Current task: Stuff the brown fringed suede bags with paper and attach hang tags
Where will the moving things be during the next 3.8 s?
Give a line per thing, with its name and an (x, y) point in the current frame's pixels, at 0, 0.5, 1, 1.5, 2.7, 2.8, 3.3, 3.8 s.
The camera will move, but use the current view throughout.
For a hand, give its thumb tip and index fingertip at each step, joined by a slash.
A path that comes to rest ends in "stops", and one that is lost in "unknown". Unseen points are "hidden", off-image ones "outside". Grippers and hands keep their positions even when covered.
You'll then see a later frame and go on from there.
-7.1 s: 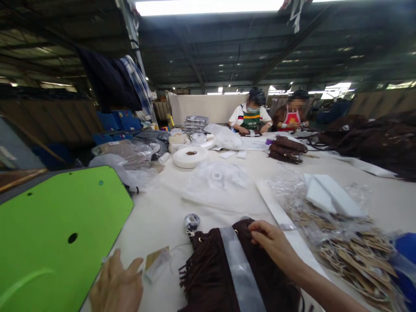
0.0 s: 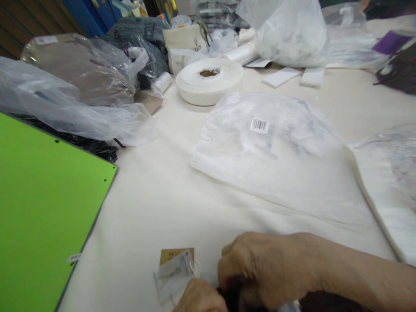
brown fringed suede bag: (260, 303) outside outside outside hidden hidden hidden hidden
right hand: (242, 306)/(234, 302) (263, 270)/(275, 281) (287, 268)/(301, 289) (286, 257)/(295, 266) unknown

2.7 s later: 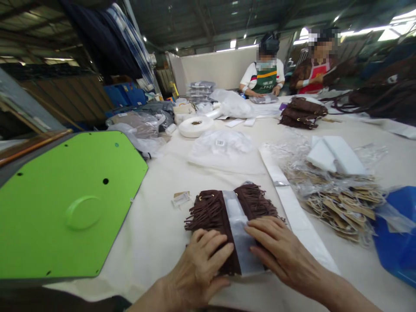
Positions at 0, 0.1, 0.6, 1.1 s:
brown fringed suede bag: (234, 225) (235, 228) (230, 232) (216, 238)
left hand: (223, 265)/(230, 240) (208, 265)/(217, 245) (198, 249)/(194, 228) (194, 248)/(199, 242)
right hand: (251, 247)/(241, 231) (254, 270)/(241, 253) (213, 263)/(210, 241) (187, 207)/(187, 205)

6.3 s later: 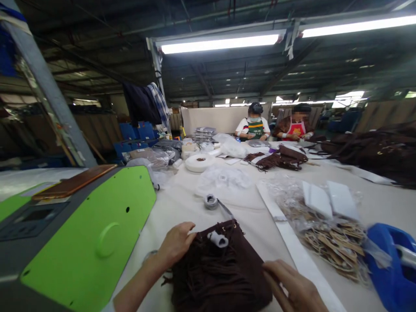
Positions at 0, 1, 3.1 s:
brown fringed suede bag: (218, 269) (227, 270) (220, 260)
left hand: (195, 234)/(198, 229) (211, 251)/(213, 246) (222, 258)/(229, 246)

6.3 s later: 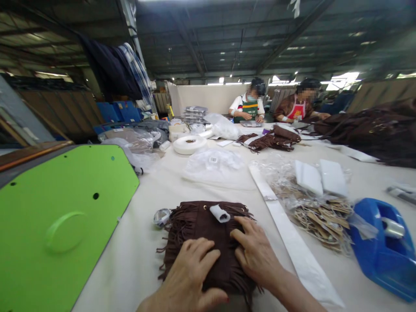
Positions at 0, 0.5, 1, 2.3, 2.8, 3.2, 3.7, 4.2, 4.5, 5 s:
brown fringed suede bag: (209, 244) (210, 243) (213, 233) (212, 234) (213, 234) (211, 236) (212, 237) (211, 237) (213, 238) (214, 240)
left hand: (223, 291)/(220, 253) (204, 291)/(215, 253) (208, 238)/(202, 237) (163, 225)/(178, 223) (185, 244)/(173, 226) (188, 243)/(180, 233) (186, 261)/(180, 226) (186, 245)/(180, 228) (183, 245)/(177, 237) (185, 256)/(187, 232)
right hand: (245, 243)/(235, 238) (256, 244)/(241, 237) (229, 252)/(227, 240) (226, 229)/(226, 230) (225, 225)/(225, 229) (251, 241)/(250, 225) (245, 247)/(248, 236) (241, 254)/(243, 245) (244, 255)/(249, 245) (240, 252)/(242, 241)

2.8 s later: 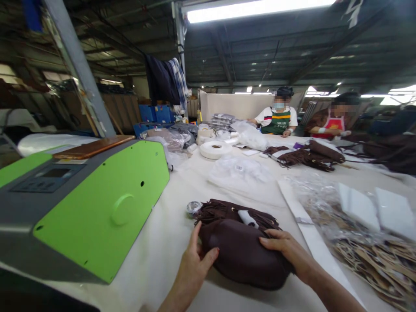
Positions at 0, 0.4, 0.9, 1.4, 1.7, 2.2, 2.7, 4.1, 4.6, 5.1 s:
brown fringed suede bag: (242, 244) (240, 246) (241, 247) (240, 246) (242, 248) (242, 251) (244, 253) (238, 251) (236, 245) (234, 239)
left hand: (215, 246)/(201, 226) (216, 247)/(206, 235) (216, 263)/(207, 228) (216, 248)/(208, 229) (212, 247)/(204, 237) (216, 259)/(214, 235) (216, 254)/(215, 246) (235, 272)/(243, 273) unknown
right hand: (257, 238)/(255, 242) (288, 263)/(286, 245) (279, 267)/(280, 256) (275, 273)/(274, 265) (276, 276)/(281, 267) (273, 271)/(272, 261) (273, 275)/(269, 268) (268, 276)/(272, 260) unknown

